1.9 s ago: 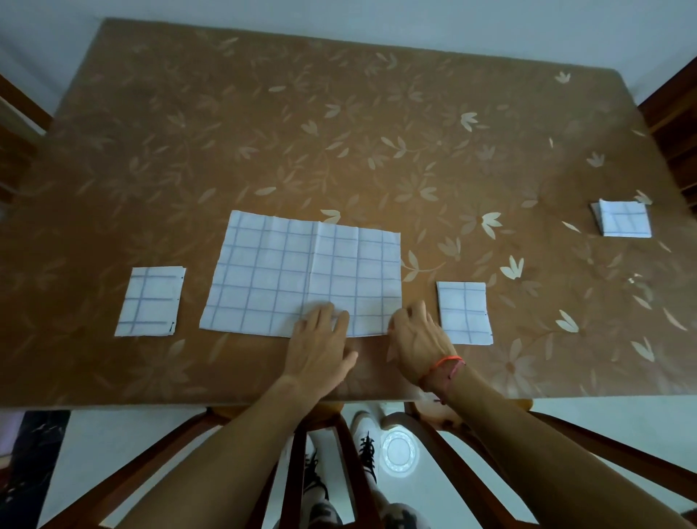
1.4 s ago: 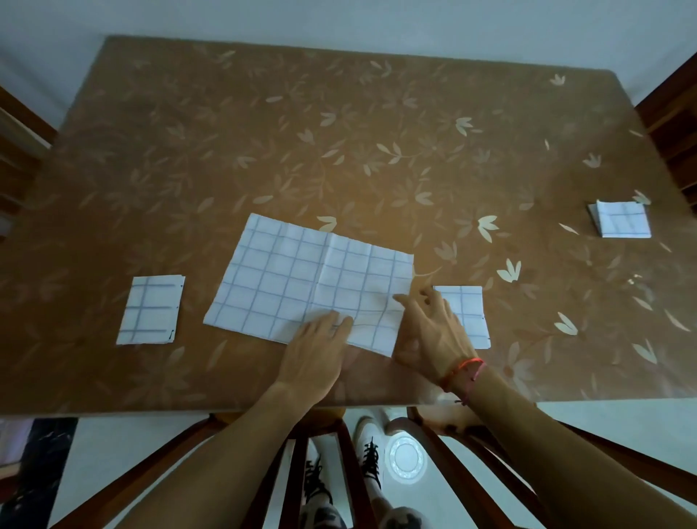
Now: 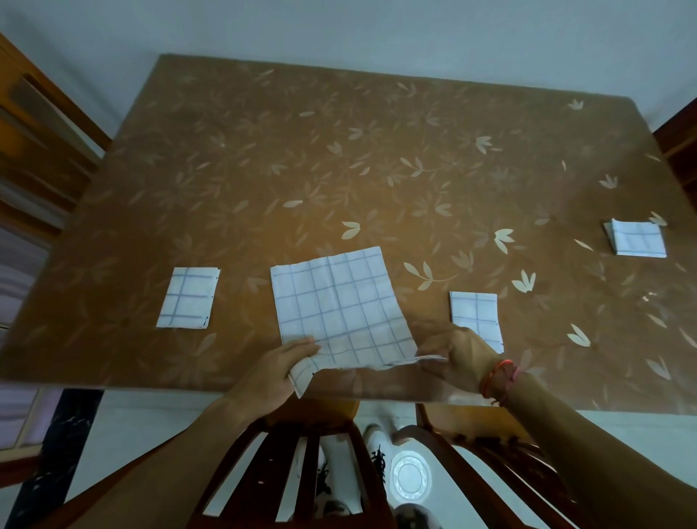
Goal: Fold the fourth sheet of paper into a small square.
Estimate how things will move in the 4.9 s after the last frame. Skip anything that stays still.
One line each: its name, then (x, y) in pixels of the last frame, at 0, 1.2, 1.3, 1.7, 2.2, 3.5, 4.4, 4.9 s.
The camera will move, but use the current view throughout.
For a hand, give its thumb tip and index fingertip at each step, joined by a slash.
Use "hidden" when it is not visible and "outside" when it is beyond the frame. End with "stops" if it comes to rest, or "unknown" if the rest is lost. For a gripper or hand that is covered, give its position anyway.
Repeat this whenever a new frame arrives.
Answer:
white paper with blue grid pattern: (342, 316) (334, 295) stops
left hand: (297, 370)/(320, 344) (283, 324)/(275, 309) (283, 323)/(276, 310) (282, 326)/(277, 302) (298, 314)/(285, 275) (302, 338)/(282, 282) (294, 345)/(278, 280) (295, 346)/(278, 280)
right hand: (408, 341)/(408, 348) (385, 301)/(394, 302) (386, 301)/(395, 306) (385, 297)/(401, 311) (388, 307)/(400, 314) (350, 308)/(358, 289) (310, 383)/(319, 337) (383, 353)/(403, 328)

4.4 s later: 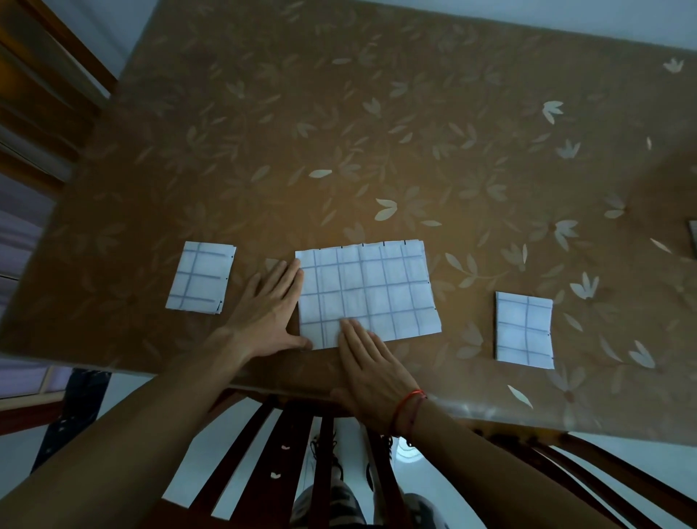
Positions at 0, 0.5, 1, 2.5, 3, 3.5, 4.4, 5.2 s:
white paper with blue grid pattern: (365, 292) (364, 294) (364, 295) (404, 281) (389, 295) (395, 334) (394, 308) (390, 301)
left hand: (315, 341)/(301, 264) (316, 341)/(301, 265) (316, 341)/(303, 265) (374, 336)/(359, 273) (362, 352)/(374, 330) (342, 362)/(353, 344) (343, 316)/(339, 323) (348, 322)/(344, 295)
right hand: (332, 385)/(344, 332) (417, 360)/(438, 330) (445, 319)/(443, 328) (442, 299)/(447, 306) (406, 351)/(402, 342) (456, 379)/(444, 356) (430, 318)/(436, 321) (422, 298)/(435, 315)

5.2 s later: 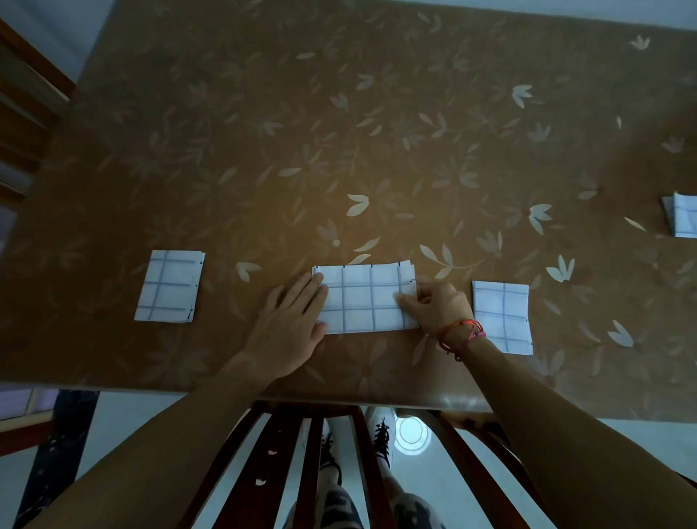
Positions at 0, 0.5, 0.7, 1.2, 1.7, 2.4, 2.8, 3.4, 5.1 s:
white paper with blue grid pattern: (365, 298) (361, 296) (365, 294) (365, 296) (364, 296) (364, 297) (364, 297) (363, 299) (371, 314)
left hand: (323, 322)/(319, 294) (321, 323)/(317, 290) (321, 320)/(316, 288) (320, 322)/(314, 286) (324, 320)/(317, 279) (324, 319)/(319, 278) (323, 319)/(318, 278) (324, 319)/(319, 278) (342, 332)/(336, 328)
right hand: (397, 293)/(411, 309) (373, 306)/(381, 288) (325, 353)/(334, 316) (361, 363)/(376, 317) (386, 351)/(395, 323) (357, 259)/(365, 263) (353, 268)/(365, 269) (364, 269)/(365, 269) (413, 337)/(448, 367)

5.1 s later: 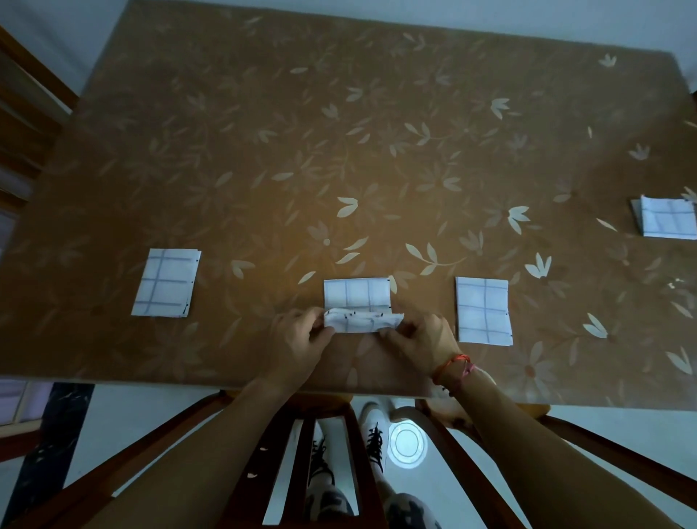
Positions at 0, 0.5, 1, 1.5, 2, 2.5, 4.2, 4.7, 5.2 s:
white paper with blue grid pattern: (359, 307) (360, 303) (363, 302) (363, 303) (370, 293) (354, 302) (363, 303) (378, 304) (358, 278)
left hand: (331, 323)/(326, 321) (326, 310)/(324, 291) (331, 315)/(336, 291) (329, 313)/(334, 287) (330, 309)/(333, 282) (328, 311)/(333, 282) (340, 293)/(346, 278) (354, 292)/(362, 286) (345, 271)/(340, 237)
right hand: (399, 328)/(432, 355) (383, 301)/(387, 314) (386, 292)/(391, 314) (386, 296)/(397, 308) (341, 312)/(347, 282) (357, 316)/(374, 283) unknown

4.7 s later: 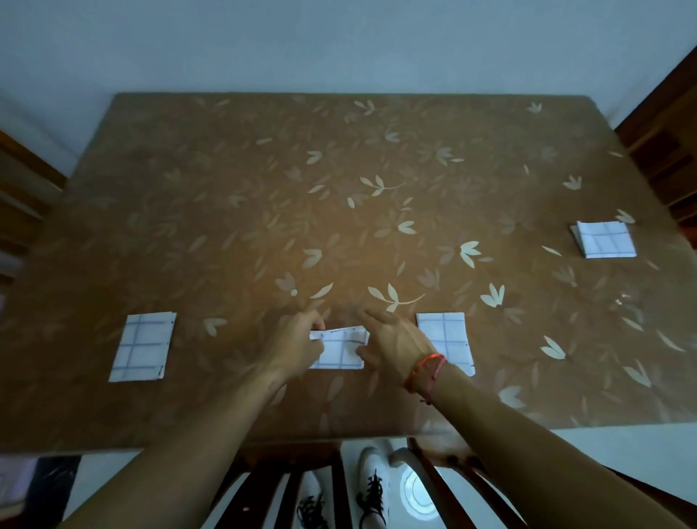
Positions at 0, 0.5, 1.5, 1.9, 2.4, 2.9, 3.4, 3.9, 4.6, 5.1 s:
white paper with blue grid pattern: (339, 348) (301, 330) (18, 500) outside outside outside outside outside (62, 190) (130, 162)
left hand: (315, 339)/(322, 332) (287, 326)/(278, 297) outside outside outside outside outside outside (36, 188)/(36, 183) (105, 162)/(100, 158)

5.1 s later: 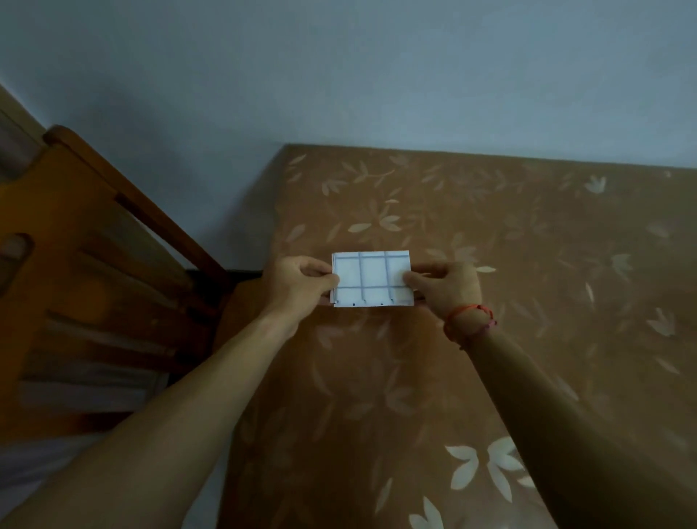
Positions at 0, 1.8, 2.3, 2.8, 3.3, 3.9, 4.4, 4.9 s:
white paper with blue grid pattern: (371, 278) (374, 254) stops
left hand: (337, 279)/(331, 273) (352, 257)/(366, 231) (352, 255)/(367, 229) (342, 273)/(351, 254) (346, 241)/(346, 250) (345, 258)/(348, 262) (341, 253)/(347, 262) (342, 254)/(349, 265)
right hand: (405, 275)/(407, 270) (394, 266)/(400, 235) (392, 301)/(408, 271) (380, 286)/(390, 252) (417, 244)/(417, 256) (416, 256)/(407, 256) (414, 248)/(409, 240) (414, 249)/(414, 250)

